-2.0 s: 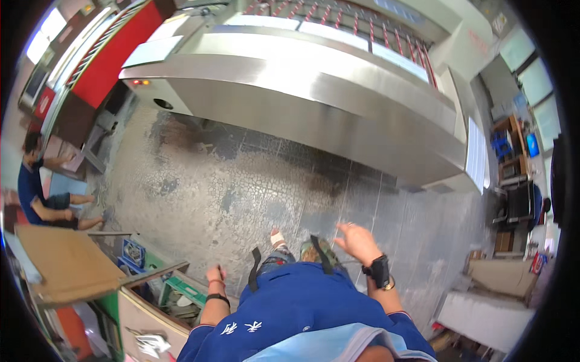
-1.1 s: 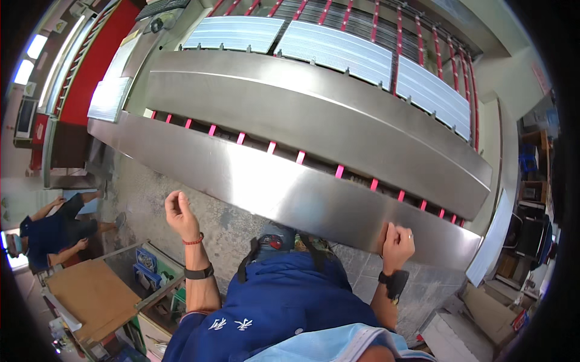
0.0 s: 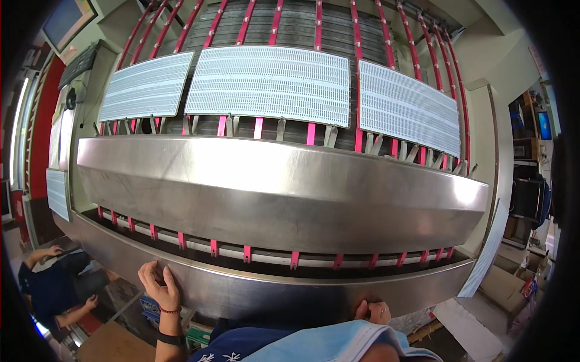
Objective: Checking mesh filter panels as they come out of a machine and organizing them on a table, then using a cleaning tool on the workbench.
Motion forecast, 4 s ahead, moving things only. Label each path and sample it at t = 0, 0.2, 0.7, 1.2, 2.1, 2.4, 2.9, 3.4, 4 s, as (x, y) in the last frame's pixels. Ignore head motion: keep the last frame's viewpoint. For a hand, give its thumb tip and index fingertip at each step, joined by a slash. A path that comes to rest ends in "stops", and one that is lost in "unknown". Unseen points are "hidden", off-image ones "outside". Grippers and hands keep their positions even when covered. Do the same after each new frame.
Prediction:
white mesh filter panel: (270, 83) (270, 83) (270, 83) (270, 83) (266, 79) (269, 79) (268, 81) (270, 81) (245, 241)
left hand: (164, 269)/(155, 262) (165, 270)/(156, 263) (173, 270)/(162, 266) (178, 284)/(171, 283) (179, 285)/(173, 282) (180, 285)/(175, 281) (175, 283)/(172, 280) (175, 283)/(172, 280) (143, 272)/(167, 261)
right hand: (364, 301)/(368, 308) (365, 301)/(368, 308) (377, 289)/(378, 299) (528, 178)/(507, 190) (283, 108)/(278, 87) (280, 102)/(281, 89) (274, 102)/(277, 93) (272, 105)/(274, 99) (271, 275)/(268, 257)

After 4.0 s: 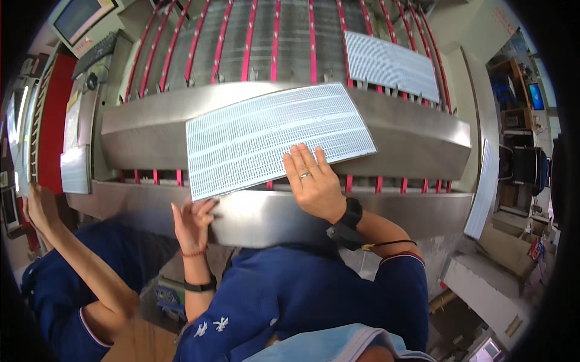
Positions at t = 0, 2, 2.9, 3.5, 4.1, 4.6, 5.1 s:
white mesh filter panel: (276, 138) (285, 166) (277, 164) (275, 164) (275, 164) (277, 162) (286, 148)
left hand: (173, 206)/(197, 194) (212, 208)/(209, 188) stops
right hand: (297, 175)/(293, 154) (378, 183)/(376, 170) stops

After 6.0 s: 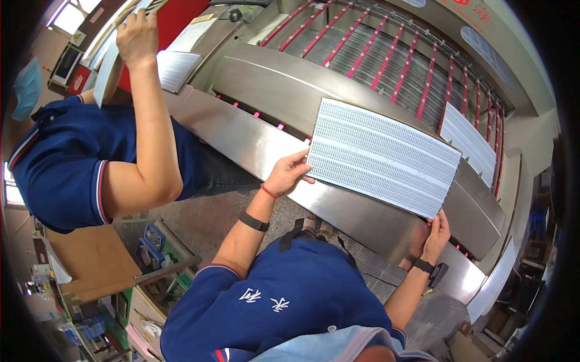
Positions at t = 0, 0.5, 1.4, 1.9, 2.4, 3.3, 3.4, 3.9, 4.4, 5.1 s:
white mesh filter panel: (382, 157) (383, 157) (382, 156) (381, 156) (381, 157) (375, 158) (378, 158) (373, 165) stops
left hand: (309, 167)/(315, 151) (310, 167)/(315, 150) (309, 166)/(314, 149) (308, 166)/(313, 149) (307, 163)/(313, 150) (314, 164)/(318, 157) (317, 165)/(321, 156) (315, 179)/(313, 166) (313, 180)/(312, 173) (312, 180)/(311, 174)
right hand: (437, 217)/(438, 207) (437, 218)/(439, 208) (436, 218)/(439, 208) (436, 217)/(439, 208) (436, 218)/(439, 209) (438, 222)/(439, 212) (438, 225)/(439, 215) (436, 227)/(441, 223) stops

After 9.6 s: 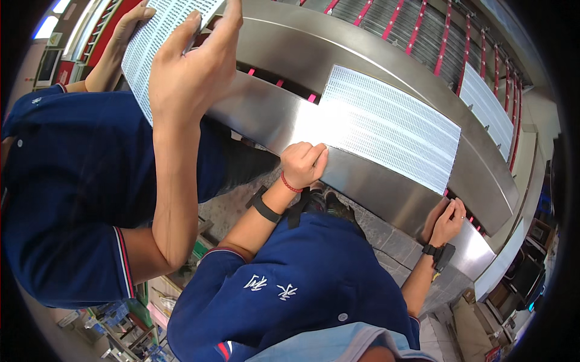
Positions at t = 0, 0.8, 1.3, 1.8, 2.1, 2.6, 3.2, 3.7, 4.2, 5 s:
left hand: (323, 150)/(323, 150) (332, 150)/(322, 163) (333, 150)/(324, 162) (332, 153)/(324, 164) (331, 152)/(321, 165) (327, 152)/(319, 166) (326, 150)/(317, 165) (326, 149)/(321, 163) (344, 163)/(335, 177) (350, 169)/(344, 184)
right hand: (454, 205)/(455, 202) (456, 205)/(458, 201) (456, 204)/(459, 200) (455, 206)/(458, 202) (455, 206)/(458, 201) (455, 209)/(457, 204) (454, 209)/(455, 204) (456, 213)/(459, 208) (497, 220)/(499, 216) (484, 148)/(492, 123)

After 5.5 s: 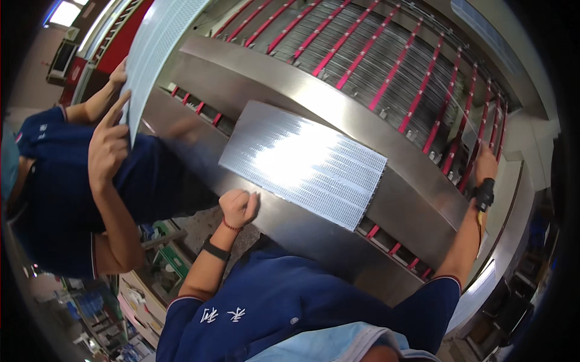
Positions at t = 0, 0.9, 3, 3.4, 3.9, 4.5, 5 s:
white mesh filter panel: (471, 138) (304, 203) (303, 213) (312, 219) (323, 219) (312, 208) (302, 201)
left hand: (255, 192)/(245, 205) (246, 205)/(252, 197) (240, 205)/(235, 191) (248, 231)/(254, 230) (245, 227)/(251, 225) (234, 220)/(237, 216) (224, 203)/(226, 199)
right hand: (484, 150)/(483, 144) (374, 246)/(392, 237) (397, 257)/(402, 249) (393, 261)/(399, 254) (392, 266)/(395, 257) (381, 261)/(386, 253) (375, 228)/(384, 220)

